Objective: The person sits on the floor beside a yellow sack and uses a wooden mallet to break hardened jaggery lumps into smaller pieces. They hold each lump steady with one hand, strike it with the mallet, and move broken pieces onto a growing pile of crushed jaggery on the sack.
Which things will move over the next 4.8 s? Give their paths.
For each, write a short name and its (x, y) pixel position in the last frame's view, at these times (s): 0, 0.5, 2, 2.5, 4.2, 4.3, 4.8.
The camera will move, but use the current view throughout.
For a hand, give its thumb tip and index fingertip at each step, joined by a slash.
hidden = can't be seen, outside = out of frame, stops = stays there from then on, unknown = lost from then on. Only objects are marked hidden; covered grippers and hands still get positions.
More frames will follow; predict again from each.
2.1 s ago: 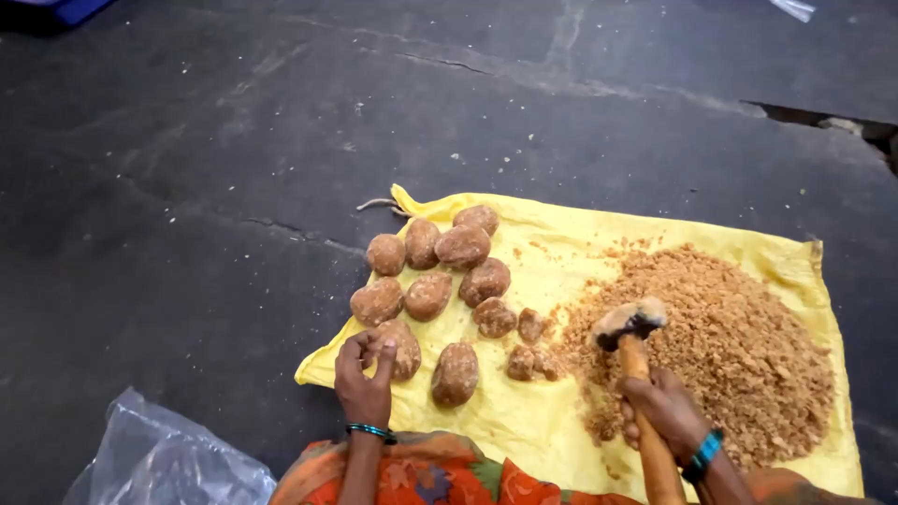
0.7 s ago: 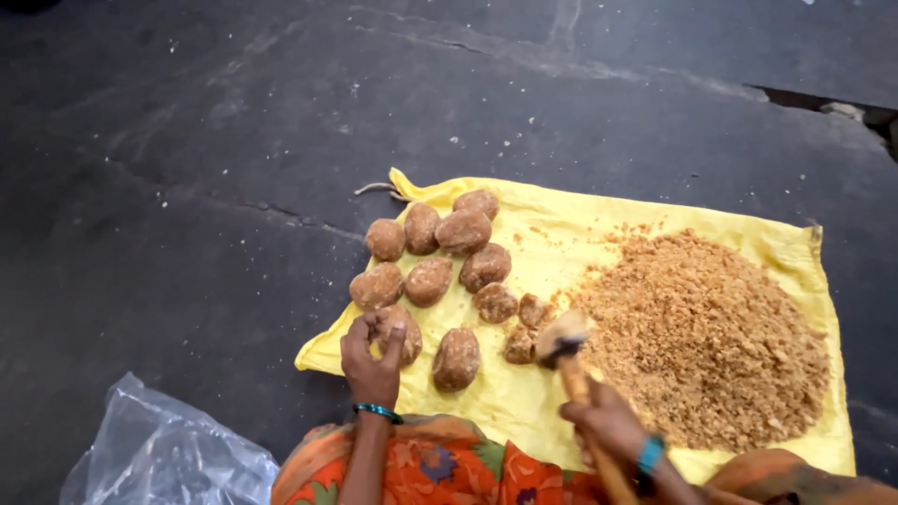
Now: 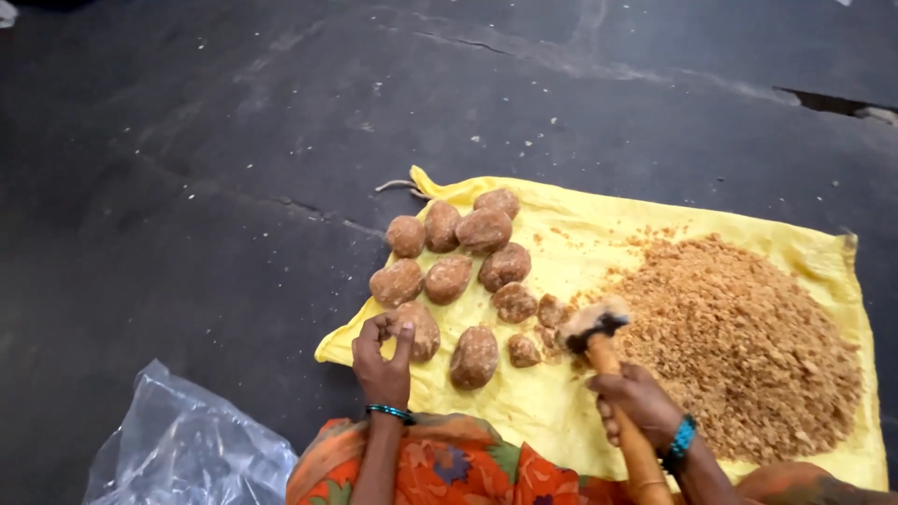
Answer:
wooden-handled mallet: (610, 379) (598, 377) (605, 375) (646, 371) hidden hidden hidden
left hand: (410, 325)/(394, 320) (413, 324)/(396, 320) (428, 325)/(407, 316) (431, 323)/(412, 313) unknown
right hand: (591, 385)/(593, 375) (579, 386)/(585, 385) (593, 376)/(604, 366) (617, 371)/(626, 370) unknown

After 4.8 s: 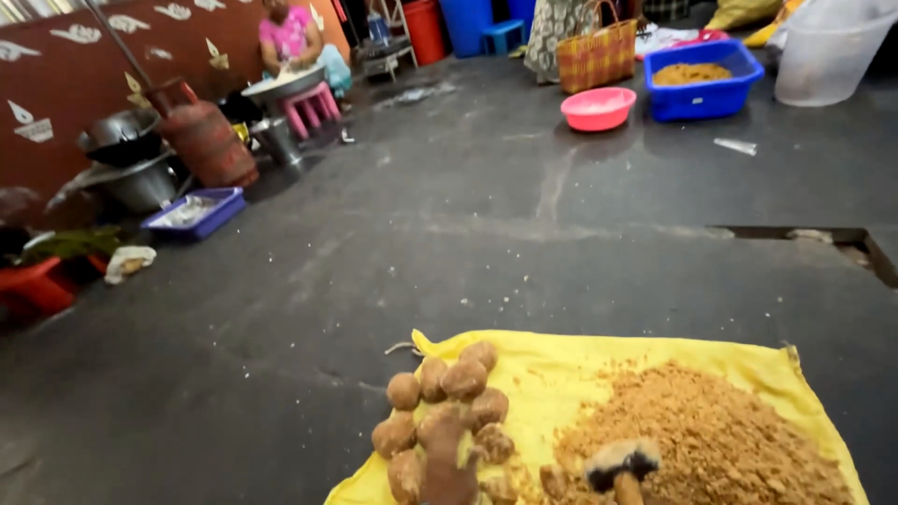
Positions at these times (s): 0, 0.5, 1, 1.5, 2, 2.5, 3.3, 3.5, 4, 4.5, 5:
wooden-handled mallet: hidden (596, 490) (601, 490) outside (616, 497) (631, 499) outside outside outside outside outside

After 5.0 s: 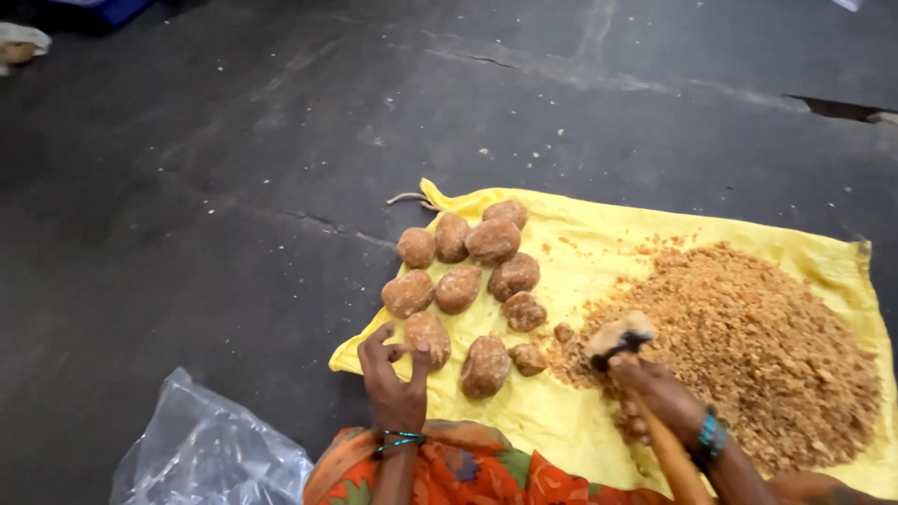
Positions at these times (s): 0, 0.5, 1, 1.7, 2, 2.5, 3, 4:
wooden-handled mallet: (644, 396) (629, 404) (608, 411) (639, 392) (640, 383) (637, 364) (659, 370) (630, 396)
right hand: (620, 365)/(618, 384) (603, 377)/(605, 393) (584, 384)/(586, 393) (614, 357)/(611, 374) (605, 347)/(606, 363) (594, 323)/(599, 336) (631, 333)/(631, 360) (604, 357)/(604, 375)

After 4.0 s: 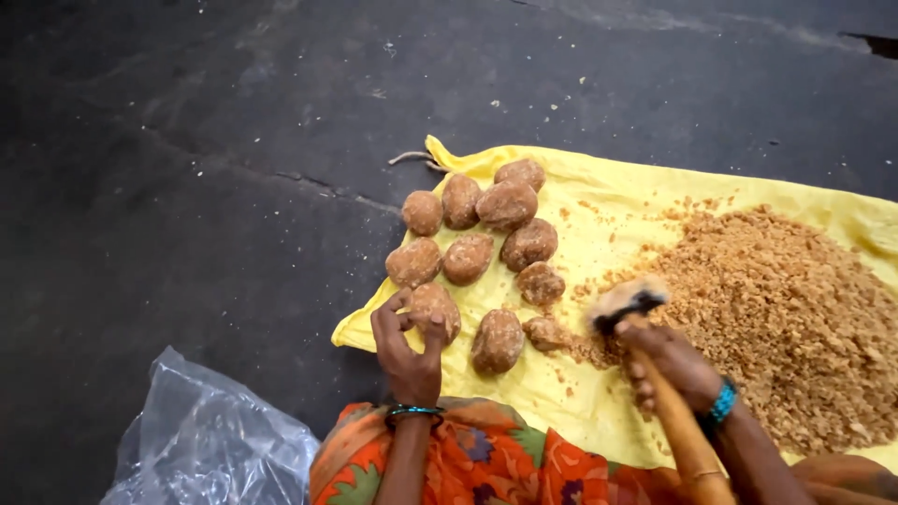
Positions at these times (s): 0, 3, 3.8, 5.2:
wooden-handled mallet: (652, 372) (693, 392) (676, 420) (738, 340)
left hand: (439, 312)/(408, 293) (841, 320)/(801, 251) (541, 317)/(534, 289) (531, 378)/(519, 326)
right hand: (625, 331)/(624, 349) (672, 390)/(682, 395) (664, 388)/(665, 397) (718, 346)/(705, 323)

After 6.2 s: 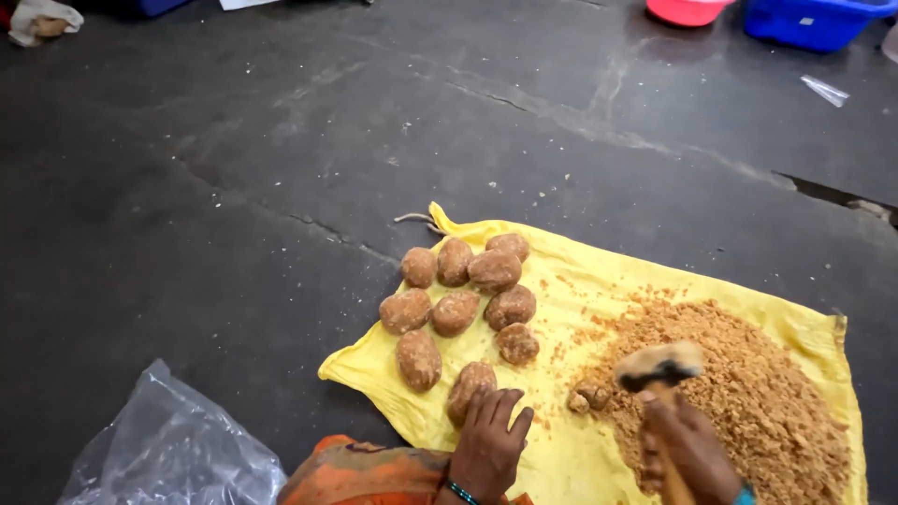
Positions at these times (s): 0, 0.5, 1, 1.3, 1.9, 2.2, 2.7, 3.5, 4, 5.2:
wooden-handled mallet: (664, 414) (649, 422) (645, 431) (677, 420) (643, 421) (658, 419) (658, 431) (615, 428) (642, 455) (637, 436)
left hand: (521, 439)/(527, 409) (522, 443)/(527, 415) (523, 442)/(524, 428) (526, 446)/(528, 432) (527, 437)/(532, 420) (524, 436)/(529, 413) (526, 439)/(527, 411) (523, 440)/(523, 425) (522, 440)/(527, 429) (513, 430)/(511, 415)
right hand: (648, 393)/(639, 400) (626, 401)/(624, 412) (630, 399)/(628, 413) (655, 386)/(647, 402) (626, 391)/(626, 412) (642, 394)/(640, 418) (639, 405)/(636, 426) (598, 404)/(593, 420) (638, 422)/(641, 441) (620, 425)/(614, 440)

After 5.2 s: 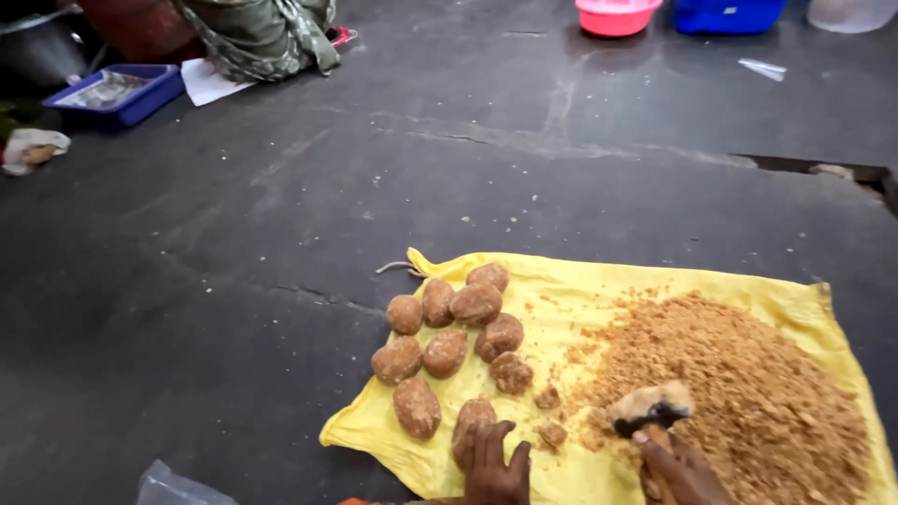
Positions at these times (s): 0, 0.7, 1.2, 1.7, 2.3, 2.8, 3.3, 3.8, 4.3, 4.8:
wooden-handled mallet: (657, 442) (646, 429) (681, 418) (616, 416) (618, 419) (644, 405) (613, 421) (621, 448) (618, 455) (641, 454)
left hand: (528, 460)/(524, 445) (533, 462)/(528, 447) (530, 458)/(528, 436) (544, 415)/(544, 377) (504, 440)/(489, 399) unknown
right hand: (637, 434)/(636, 451) (626, 422)/(617, 424) (663, 419)/(660, 425) (601, 418)/(604, 414) (599, 423)/(605, 419) (636, 388)/(621, 408) (604, 405)/(596, 420) (608, 408)/(600, 416) (603, 421)/(594, 435) (628, 417)/(617, 432)

